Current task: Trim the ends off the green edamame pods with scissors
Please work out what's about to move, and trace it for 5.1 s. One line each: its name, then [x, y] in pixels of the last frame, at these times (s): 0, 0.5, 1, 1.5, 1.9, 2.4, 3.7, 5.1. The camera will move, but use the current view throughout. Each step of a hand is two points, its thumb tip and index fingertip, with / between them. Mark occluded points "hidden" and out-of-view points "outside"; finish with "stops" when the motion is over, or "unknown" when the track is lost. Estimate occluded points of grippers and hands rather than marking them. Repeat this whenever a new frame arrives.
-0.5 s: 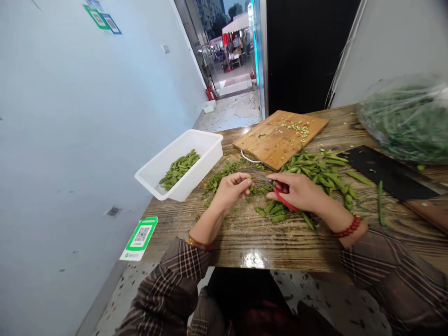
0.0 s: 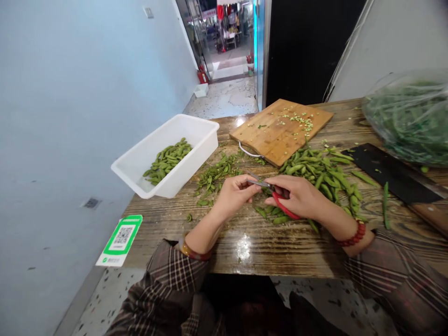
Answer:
red-handled scissors: [274, 192] [279, 183] [274, 190] [274, 189] [288, 175] [289, 173] [276, 191] [276, 186]
green edamame pod: [255, 185] [245, 177] [253, 181] [255, 181] [233, 181] hidden hidden hidden
green edamame pod: hidden hidden hidden hidden hidden [236, 173] [254, 182] [253, 182]
left hand: [265, 187]/[263, 187] [250, 177]/[247, 176] [255, 181]/[252, 178] [258, 184]/[254, 182] [242, 172]/[240, 177] [237, 179]/[241, 173] [261, 186]/[257, 181] [256, 185]/[250, 184]
right hand: [267, 202]/[263, 188] [271, 192]/[269, 177] [267, 201]/[263, 183] [267, 201]/[264, 189] [277, 183]/[277, 169] [279, 180]/[279, 166] [268, 200]/[264, 184] [270, 195]/[270, 189]

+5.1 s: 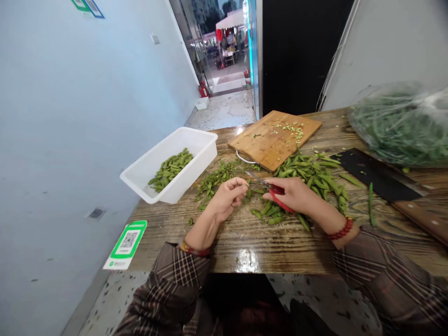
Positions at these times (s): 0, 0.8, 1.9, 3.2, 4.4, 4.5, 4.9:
red-handled scissors: [270, 189] [268, 192] [276, 184] [275, 187] [282, 177] [282, 176] [278, 178]
green edamame pod: hidden hidden [251, 181] [248, 178] [246, 189] [248, 193] hidden
green edamame pod: hidden hidden hidden [258, 213] [258, 213] [258, 213] [265, 206]
left hand: [251, 189]/[246, 188] [253, 187]/[248, 187] [256, 185]/[251, 181] [249, 180]/[245, 179] [252, 179]/[250, 184] [258, 184]/[255, 189] [269, 208]/[271, 207]
right hand: [264, 198]/[265, 192] [262, 202]/[260, 194] [268, 192]/[266, 179] [264, 195]/[264, 184] [270, 186]/[270, 176] [271, 183]/[272, 173] [270, 185]/[270, 172]

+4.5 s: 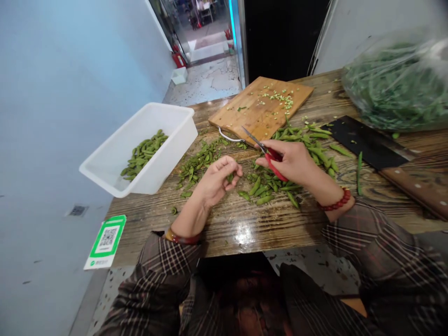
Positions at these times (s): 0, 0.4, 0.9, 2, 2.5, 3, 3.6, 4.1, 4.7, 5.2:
red-handled scissors: [267, 154] [264, 156] [261, 168] [260, 166] [258, 169] [258, 170] [265, 157] [264, 157] [257, 176] [257, 176]
green edamame pod: [245, 196] [251, 188] [236, 164] [232, 163] [233, 160] [237, 160] [234, 180] hidden hidden hidden
green edamame pod: hidden hidden [242, 197] [242, 197] [242, 197] [242, 197] [242, 197] [245, 190] [234, 170] [235, 171]
left hand: [242, 165]/[239, 171] [256, 189]/[257, 188] [239, 167]/[237, 166] [230, 163]/[226, 162] [234, 165]/[227, 162] [235, 164]/[230, 163] [235, 179]/[232, 175] [247, 192]/[249, 193] [240, 172]/[237, 170] [241, 174]/[239, 175]
right hand: [256, 163]/[257, 151] [255, 165]/[255, 151] [253, 180]/[249, 163] [251, 176]/[250, 164] [248, 180]/[247, 167] [248, 178]/[246, 166] [255, 167]/[254, 153] [254, 167]/[254, 153] [250, 188]/[244, 170] [249, 188]/[247, 180]

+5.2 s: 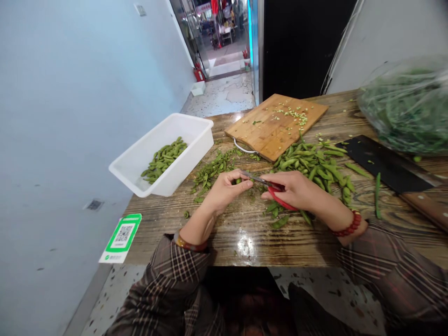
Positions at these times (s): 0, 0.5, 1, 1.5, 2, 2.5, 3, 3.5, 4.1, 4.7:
red-handled scissors: [270, 188] [271, 182] [270, 183] [287, 164] [283, 163] [277, 170] [276, 176] [271, 185] [276, 181] [272, 179]
green edamame pod: [250, 181] [242, 168] [250, 177] [240, 184] hidden hidden hidden hidden hidden hidden
green edamame pod: hidden hidden hidden hidden hidden [261, 171] [257, 174] [252, 177] [249, 176] [251, 170]
left hand: [256, 184]/[253, 185] [244, 173]/[237, 170] [255, 179]/[247, 178] [251, 173]/[246, 177] [267, 179]/[271, 174] [258, 168]/[255, 172] [260, 173]/[254, 177] [257, 181]/[259, 183] [249, 175]/[246, 173] [253, 172]/[247, 171]
right hand: [263, 198]/[260, 190] [262, 192]/[260, 177] [262, 193]/[259, 180] [273, 171]/[274, 158] [273, 170]/[274, 157] [267, 177]/[265, 163] [264, 183]/[262, 169] [264, 195]/[258, 181] [266, 189]/[264, 176] [262, 189]/[261, 174]

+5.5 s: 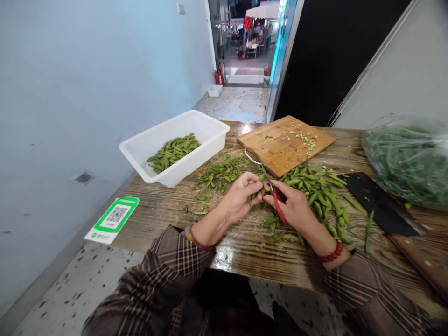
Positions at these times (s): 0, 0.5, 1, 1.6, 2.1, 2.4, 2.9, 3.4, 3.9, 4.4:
red-handled scissors: [275, 194] [274, 196] [299, 177] [301, 174] [288, 188] [279, 194] [277, 200] [278, 199] [279, 193] [277, 198]
green edamame pod: hidden hidden hidden [277, 185] [262, 184] [258, 182] [263, 188] [261, 186] [255, 177] [264, 188]
left hand: [266, 184]/[258, 182] [254, 184]/[250, 180] unknown
right hand: [267, 199]/[265, 186] [266, 203]/[265, 192] [292, 177]/[289, 170] [292, 176]/[290, 168] [278, 191]/[277, 180] [271, 204]/[269, 189] [268, 207]/[266, 194] [269, 205]/[268, 198] [269, 202]/[270, 186] [268, 204]/[267, 190]

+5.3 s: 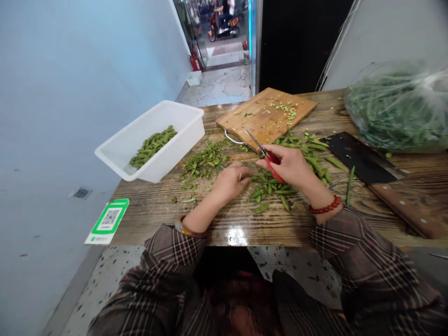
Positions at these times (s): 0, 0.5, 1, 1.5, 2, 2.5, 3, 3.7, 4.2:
red-handled scissors: [267, 156] [262, 165] [257, 172] [259, 167] [255, 170] [264, 158] [266, 158] [257, 172] [256, 173]
green edamame pod: [250, 176] [235, 155] [239, 164] [232, 158] [235, 163] hidden hidden hidden hidden
green edamame pod: hidden hidden hidden hidden hidden [239, 205] [241, 206] [237, 167] [237, 168]
left hand: [249, 180]/[252, 177] [239, 162]/[233, 161] [245, 167]/[240, 165] [237, 162]/[230, 161] [240, 164]/[236, 161] [228, 169]/[237, 148] [240, 208]/[247, 208] [241, 169]/[243, 164] [243, 171]/[242, 170]
right hand: [256, 164]/[257, 153] [253, 174]/[253, 161] [248, 182]/[246, 169] [249, 175]/[251, 164] [247, 181]/[247, 167] [255, 167]/[257, 155] [256, 165]/[258, 152] [249, 184]/[246, 166] [249, 185]/[247, 172]

